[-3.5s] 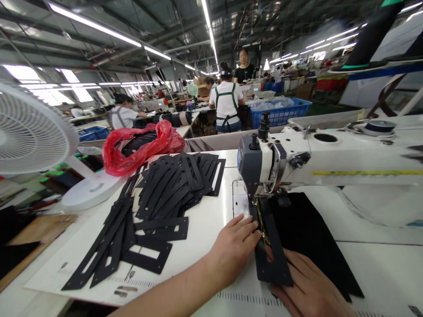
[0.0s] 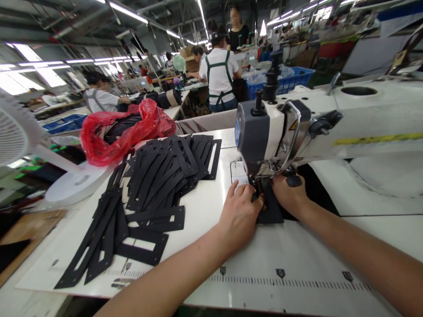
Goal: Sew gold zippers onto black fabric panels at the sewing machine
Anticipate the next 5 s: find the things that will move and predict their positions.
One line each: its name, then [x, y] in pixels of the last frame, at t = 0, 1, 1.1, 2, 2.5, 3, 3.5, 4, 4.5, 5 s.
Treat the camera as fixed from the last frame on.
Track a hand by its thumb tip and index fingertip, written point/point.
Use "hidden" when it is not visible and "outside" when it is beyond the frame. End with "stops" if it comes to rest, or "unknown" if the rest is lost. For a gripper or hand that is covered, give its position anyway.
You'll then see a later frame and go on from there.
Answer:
black fabric panel with gold zipper: [283, 199] [297, 195] [296, 194] [290, 187] [286, 186] [287, 184] [289, 183] stops
left hand: [257, 207]/[264, 197] [262, 209]/[265, 207] [262, 206]/[263, 204] [261, 200]/[263, 196] [257, 193]/[257, 195] [255, 195]/[258, 195] [256, 194]/[260, 194] [255, 194]/[258, 193] stops
right hand: [267, 177]/[271, 184] [287, 223]/[267, 222] [288, 220]/[267, 219] [280, 207]/[261, 207] [275, 198]/[258, 196] [274, 197]/[257, 194] [274, 199]/[257, 194] [274, 199]/[258, 195] stops

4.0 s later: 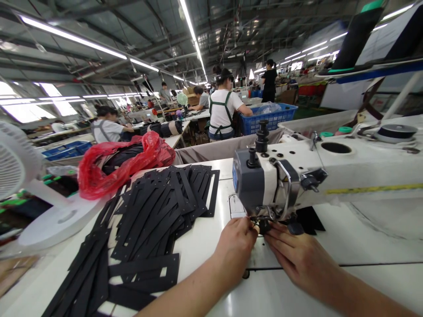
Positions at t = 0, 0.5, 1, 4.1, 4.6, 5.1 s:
black fabric panel with gold zipper: [291, 223] [291, 222] [292, 222] [313, 274] [313, 261] [313, 260]
right hand: [277, 244]/[260, 238] [276, 244]/[261, 239] [275, 245]/[261, 240] [297, 214]/[297, 218] [273, 236]/[263, 226] [274, 235]/[261, 229]

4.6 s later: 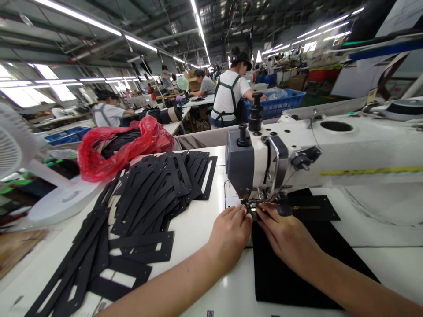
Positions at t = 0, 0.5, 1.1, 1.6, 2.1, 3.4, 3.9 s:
black fabric panel with gold zipper: [301, 242] [300, 241] [301, 237] [298, 235] [298, 234] [270, 258] [296, 261]
left hand: [250, 219]/[252, 217] [252, 217]/[252, 218] [253, 216]/[252, 215] [251, 213]/[252, 214] [247, 213]/[250, 214] [241, 228]/[246, 220] [261, 234]/[272, 228]
right hand: [264, 219]/[255, 210] [265, 217]/[254, 212] [263, 215]/[254, 214] [263, 212]/[252, 209] [263, 213]/[251, 206] outside/[256, 283] [318, 244]/[310, 243]

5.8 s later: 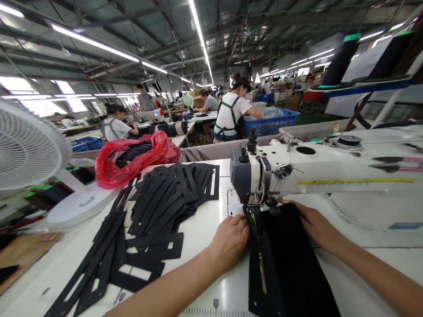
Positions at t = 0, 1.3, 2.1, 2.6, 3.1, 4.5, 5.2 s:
black fabric panel with gold zipper: [284, 260] [287, 261] [280, 258] [283, 254] [284, 255] [284, 248] [282, 240]
left hand: [247, 235]/[250, 236] [246, 231]/[247, 236] [244, 233]/[250, 233] [249, 228]/[252, 224] [251, 230]/[253, 228] [252, 246]/[257, 238] [262, 274]/[270, 265]

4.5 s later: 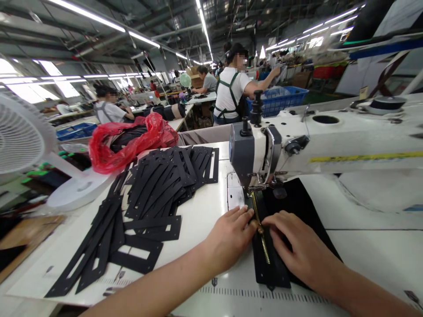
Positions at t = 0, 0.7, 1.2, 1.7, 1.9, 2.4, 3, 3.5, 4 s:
black fabric panel with gold zipper: [288, 231] [286, 223] [290, 215] [288, 210] [286, 213] [288, 210] [295, 233] [289, 228] [286, 227]
left hand: [253, 228]/[258, 221] [263, 257]/[272, 247] [266, 229]/[276, 230] [254, 224]/[263, 222] [250, 213]/[260, 213] [256, 225]/[264, 221] [253, 268]/[264, 260] [258, 233]/[258, 215] [258, 235]/[255, 215]
right hand: [273, 228]/[267, 229] [293, 250]/[280, 249] [297, 249]/[290, 239] [289, 245]/[270, 233] [286, 249]/[266, 237] [280, 239]/[268, 230] [359, 272]/[329, 253] [264, 227]/[255, 212] [261, 226]/[253, 218]

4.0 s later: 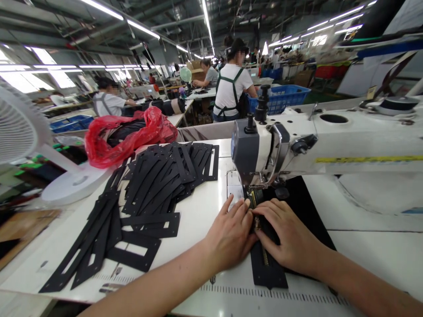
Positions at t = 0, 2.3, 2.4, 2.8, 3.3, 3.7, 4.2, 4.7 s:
black fabric panel with gold zipper: [286, 227] [298, 233] [298, 231] [290, 230] [289, 231] [287, 224] [282, 212] [280, 206]
left hand: [258, 235]/[255, 214] [278, 255]/[262, 222] [277, 255]/[262, 221] [273, 255]/[261, 220] [258, 247]/[258, 222] [258, 236]/[256, 216] [253, 215]/[252, 205] [251, 206]/[250, 200]

